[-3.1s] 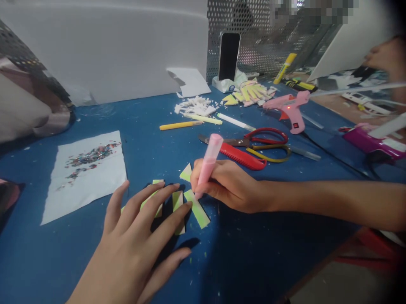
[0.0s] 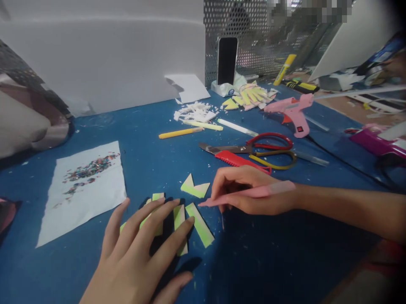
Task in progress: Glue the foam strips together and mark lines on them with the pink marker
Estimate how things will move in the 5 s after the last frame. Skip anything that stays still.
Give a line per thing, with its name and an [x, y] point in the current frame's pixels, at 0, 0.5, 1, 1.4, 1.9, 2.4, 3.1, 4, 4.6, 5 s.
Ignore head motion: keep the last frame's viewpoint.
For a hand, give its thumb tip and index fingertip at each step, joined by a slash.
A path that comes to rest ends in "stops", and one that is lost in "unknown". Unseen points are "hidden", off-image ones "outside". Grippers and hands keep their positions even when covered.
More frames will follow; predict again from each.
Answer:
pink marker: [247, 194] [243, 198] [245, 212] [250, 210] [247, 198] [246, 196] [244, 195] [254, 203] [267, 251] [268, 234]
wide rectangular green foam strip: [157, 214] [157, 214] [157, 214] [157, 214] [157, 214] [157, 214] [157, 214] [157, 214] [157, 215] [173, 248]
left hand: [183, 265]/[194, 222] [182, 270]/[193, 224] [180, 263]/[193, 222] [181, 264]/[193, 223] [182, 264]/[193, 223] [184, 265]/[193, 224] [183, 265]/[194, 224] [182, 265]/[194, 224] [162, 231]/[151, 181] [186, 277]/[161, 203]
right hand: [222, 202]/[214, 203] [222, 209]/[209, 206] [225, 218]/[213, 219] [229, 220]/[222, 221] [224, 214]/[212, 210] [223, 212]/[213, 210] [226, 215]/[219, 216] [234, 216]/[231, 223] [254, 281]/[233, 278] [269, 263]/[227, 255]

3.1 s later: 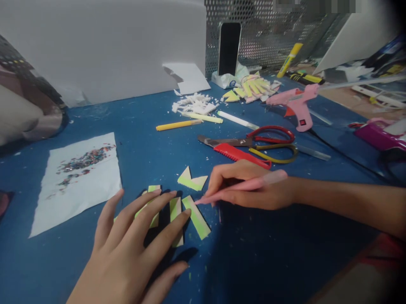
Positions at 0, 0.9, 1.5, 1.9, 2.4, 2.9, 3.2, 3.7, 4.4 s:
pink marker: [242, 187] [252, 195] [264, 243] [265, 226] [265, 279] [266, 279] [266, 279] [258, 260] [257, 255]
wide rectangular green foam strip: [153, 206] [153, 206] [153, 207] [168, 240] [187, 273] [188, 276] [187, 271] stops
left hand: [179, 256]/[190, 216] [177, 256]/[190, 216] [157, 222]/[146, 172] [180, 268]/[154, 194] outside/[184, 222] outside/[186, 230] outside/[179, 227] [191, 300]/[179, 226] [192, 298]/[183, 227]
right hand: [222, 207]/[215, 209] [230, 208]/[228, 215] [249, 273]/[228, 270] [265, 255]/[222, 246] [249, 283]/[258, 291] [250, 283]/[258, 292] [251, 287]/[255, 292] [241, 262]/[243, 270] [240, 256]/[245, 268]

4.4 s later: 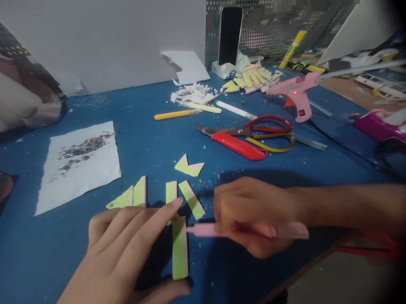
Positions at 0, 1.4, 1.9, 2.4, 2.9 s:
pink marker: [247, 231] [254, 256] [255, 255] [257, 258] [259, 268]
right hand: [231, 232]/[235, 241] [234, 265]/[244, 270] [235, 265]/[239, 273] [236, 263]/[252, 273] [235, 260]/[262, 269]

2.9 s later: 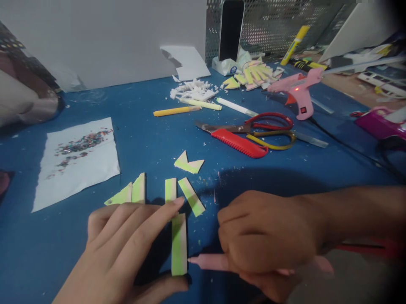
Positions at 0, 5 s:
pink marker: [259, 264] [255, 237]
wide rectangular green foam strip: [180, 244] [153, 199]
right hand: [234, 257]/[261, 265] [218, 240]/[255, 248]

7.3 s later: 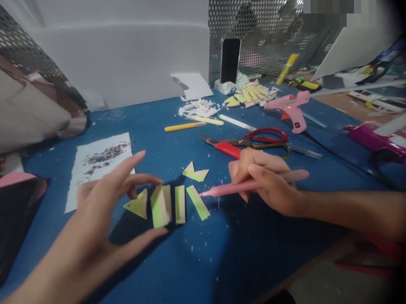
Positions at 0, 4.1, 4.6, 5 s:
pink marker: [254, 184] [267, 253] [265, 249] [267, 253]
green foam triangle with eye dot: [138, 205] hidden [196, 255] [197, 256]
right hand: [250, 170]/[240, 188] [245, 250]/[261, 254] [243, 246]/[259, 251] [244, 251]/[263, 256]

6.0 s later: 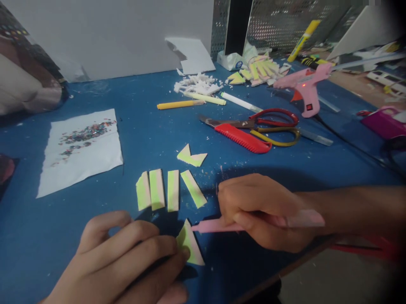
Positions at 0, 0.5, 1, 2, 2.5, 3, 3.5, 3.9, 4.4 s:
pink marker: [258, 223] [250, 218] [250, 218] [259, 259] [265, 250] [268, 246] [271, 244] [273, 246] [269, 241]
right hand: [234, 219]/[248, 230] [228, 215]/[238, 226] [226, 214]/[235, 224] [241, 289]/[229, 262] [241, 257]/[236, 254] [242, 244]/[260, 262] [250, 246]/[266, 262] [250, 241]/[258, 256] [245, 233]/[251, 247]

